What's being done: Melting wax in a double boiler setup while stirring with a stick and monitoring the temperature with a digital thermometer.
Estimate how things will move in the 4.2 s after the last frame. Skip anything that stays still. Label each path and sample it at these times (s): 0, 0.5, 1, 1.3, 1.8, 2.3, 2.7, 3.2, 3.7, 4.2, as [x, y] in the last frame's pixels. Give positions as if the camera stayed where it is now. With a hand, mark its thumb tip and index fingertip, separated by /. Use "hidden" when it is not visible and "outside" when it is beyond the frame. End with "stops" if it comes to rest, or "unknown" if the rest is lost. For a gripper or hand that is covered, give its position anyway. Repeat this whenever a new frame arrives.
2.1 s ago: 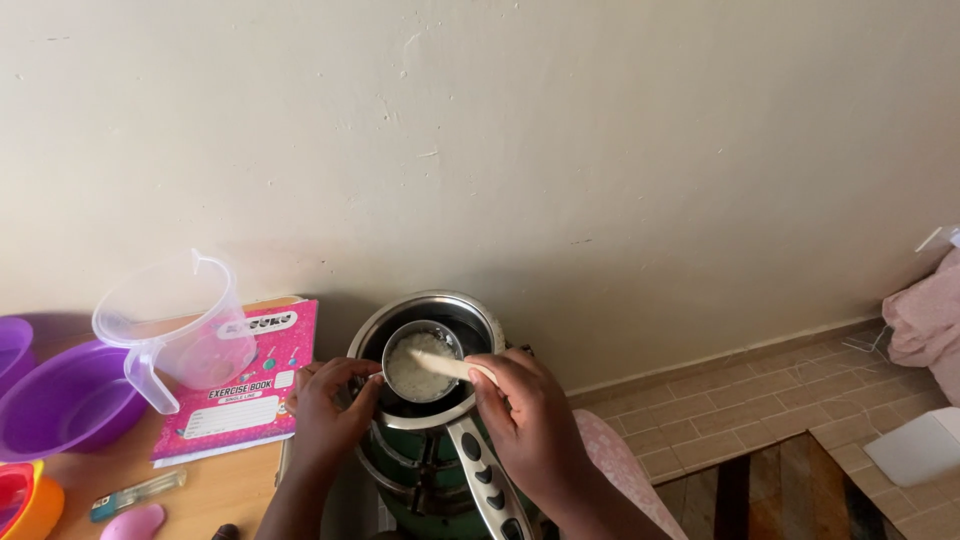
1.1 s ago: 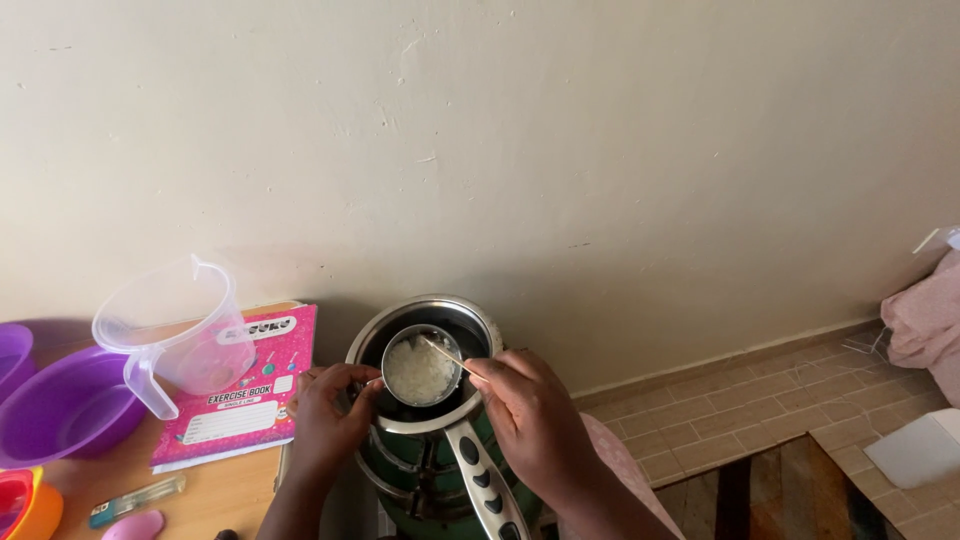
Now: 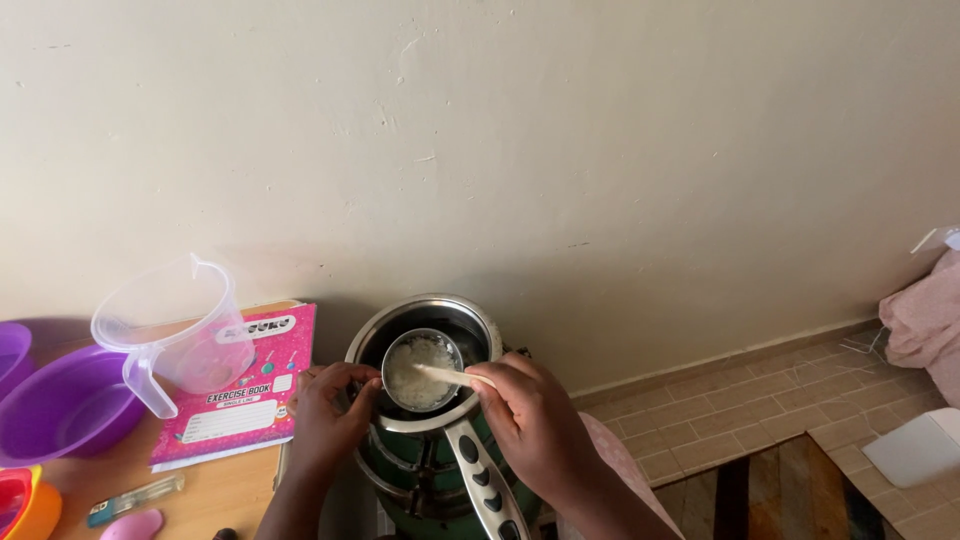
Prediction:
wooden stirring stick: [456, 376] [462, 376] [462, 378] [480, 375] [477, 391] stops
right hand: [477, 385]/[467, 374] [485, 380]/[472, 372] [490, 377]/[481, 372] [512, 364]/[507, 337] [498, 391]/[490, 381] [521, 385]/[511, 373] [519, 390]/[511, 378] [514, 396]/[505, 381] stops

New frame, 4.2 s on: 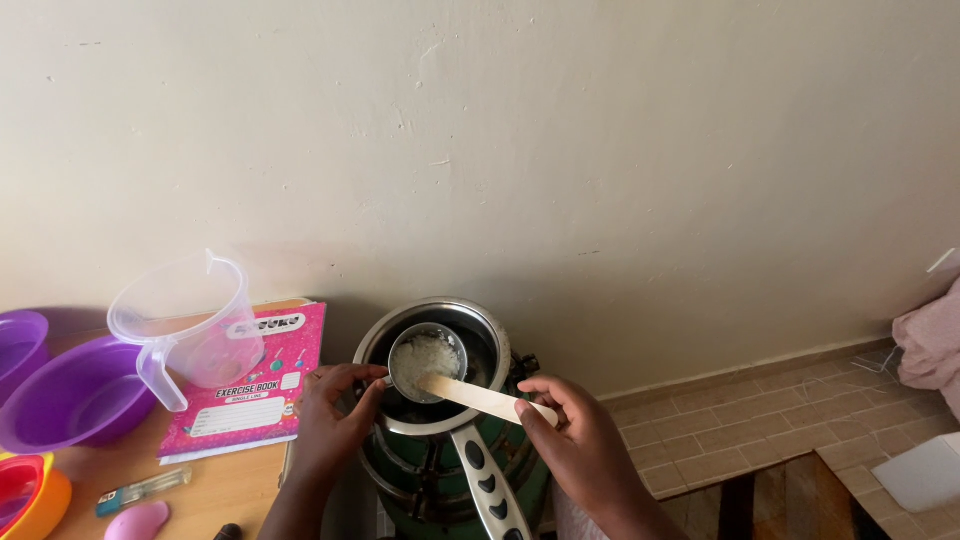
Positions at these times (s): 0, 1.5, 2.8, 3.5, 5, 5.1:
digital probe thermometer: [228, 532] [228, 532] [228, 532] outside outside [393, 519]
left hand: [381, 384]/[386, 376] [375, 382]/[382, 368] [338, 388]/[350, 376] outside outside outside
right hand: [521, 408]/[515, 391] [527, 400]/[519, 387] [542, 395]/[534, 387] outside [372, 524]/[372, 499] [426, 478]/[422, 450]

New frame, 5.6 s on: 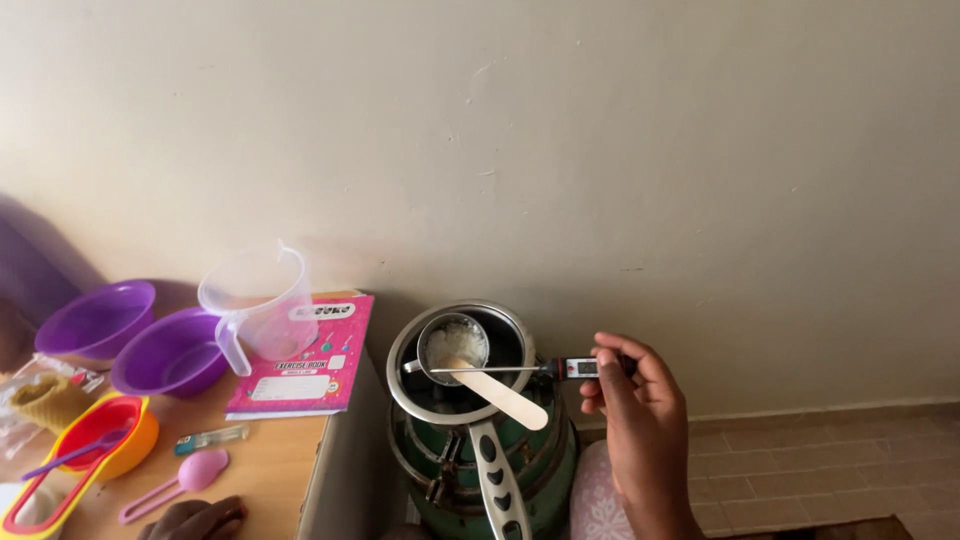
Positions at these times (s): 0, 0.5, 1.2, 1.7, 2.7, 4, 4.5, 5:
digital probe thermometer: [574, 368] [596, 346] [539, 328] [528, 338] stops
left hand: [235, 516]/[239, 501] [365, 410]/[361, 403] [381, 371]/[385, 363] [379, 365]/[383, 357] [378, 367]/[383, 363] [378, 367]/[386, 370] stops
right hand: [606, 357]/[598, 338] [621, 345]/[629, 317] [556, 324]/[558, 301] [548, 330]/[549, 309] [542, 328]/[544, 310] [549, 328]/[553, 311] [558, 329]/[557, 314] [559, 324]/[558, 309]

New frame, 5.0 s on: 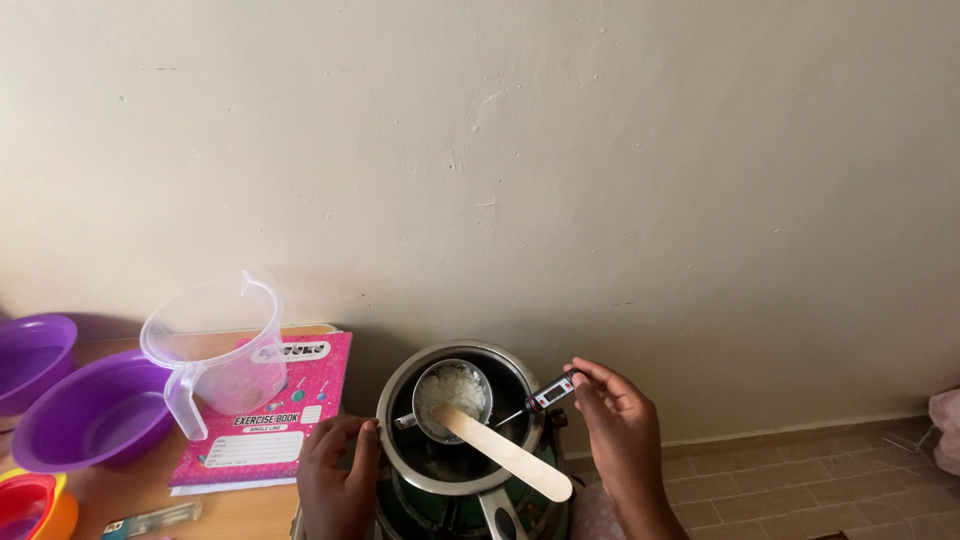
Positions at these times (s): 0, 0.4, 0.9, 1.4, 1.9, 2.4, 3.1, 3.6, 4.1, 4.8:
steel saucepan: [461, 422] [461, 422] [461, 422] [461, 422] [461, 422] [459, 424] [474, 441] [485, 437] [481, 429] [477, 426]
digital probe thermometer: [550, 395] [553, 395] [561, 396] [566, 400] [569, 401] [573, 413] [570, 415] [572, 406] [558, 402] [562, 396]
left hand: [368, 426]/[375, 428] [368, 426]/[374, 427] [385, 430]/[375, 397] [371, 457]/[339, 438] [209, 437]/[165, 414] [484, 491]/[509, 510] [518, 500]/[534, 534] [499, 495]/outside [522, 507]/[526, 538] [518, 512]/[521, 539]
right hand: [578, 378]/[573, 359] [581, 379]/[575, 361] [590, 381]/[586, 364] [592, 386]/[588, 369] [594, 388]/[588, 371] [599, 397]/[593, 381] [597, 394]/[593, 381] [595, 384]/[588, 367] [573, 380]/[566, 362] [579, 378]/[573, 361]

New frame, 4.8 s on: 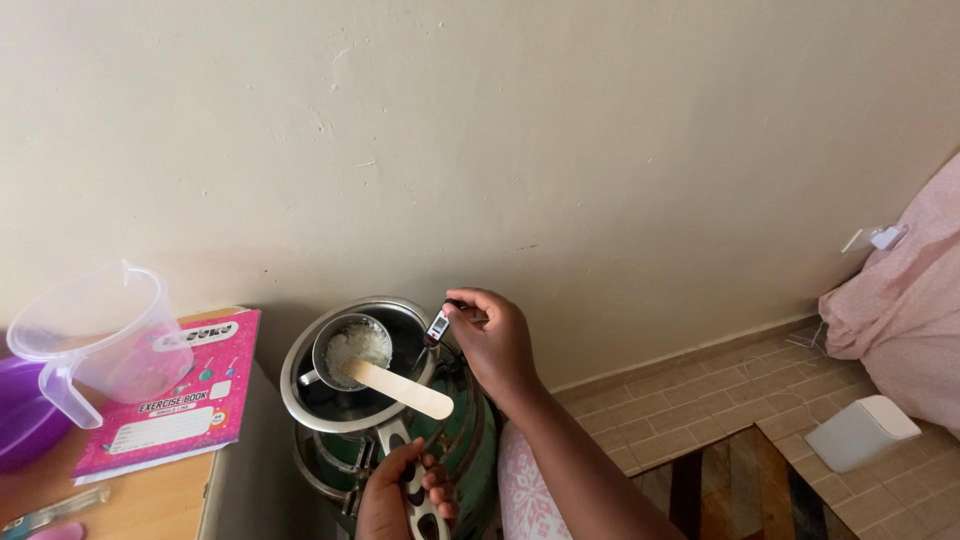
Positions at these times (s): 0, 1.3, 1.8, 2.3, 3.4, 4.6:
digital probe thermometer: [437, 327] [472, 310] [474, 320] [429, 359] [427, 371] [416, 368]
right hand: [447, 308]/[446, 296] [495, 295]/[495, 278] [518, 313]/[512, 298] [477, 344]/[467, 330] [477, 367]/[465, 345] [464, 371]/[454, 344]

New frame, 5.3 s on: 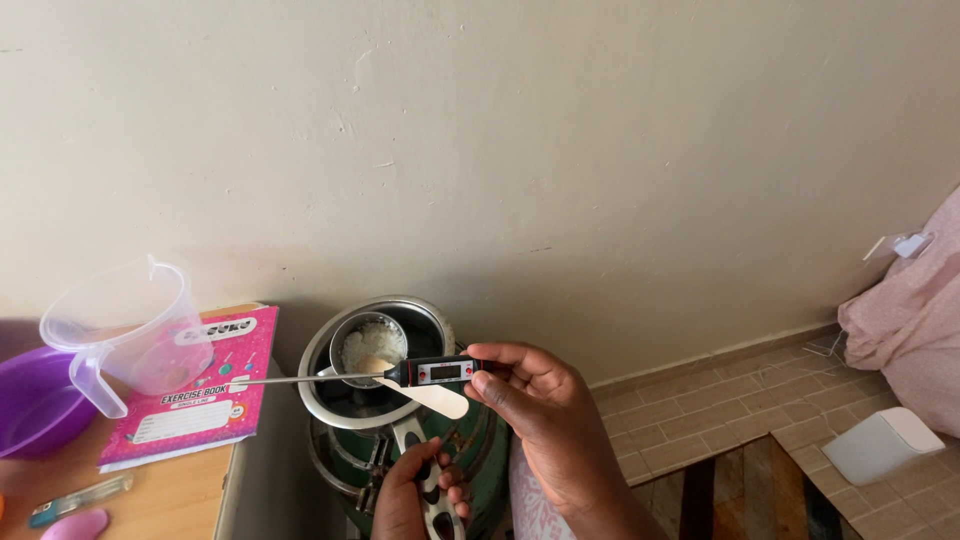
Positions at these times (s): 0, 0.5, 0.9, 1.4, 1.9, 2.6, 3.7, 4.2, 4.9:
digital probe thermometer: [434, 372] [434, 374] [434, 374] [433, 371] [437, 371] [438, 369] [470, 350] [474, 320] [449, 331]
right hand: [480, 377]/[473, 349] [483, 378]/[473, 351] [484, 377]/[473, 350] [482, 374]/[469, 349] [485, 371]/[472, 346] [486, 370]/[473, 347] [496, 344]/[496, 314] [490, 319]/[499, 294] [465, 321]/[466, 304]

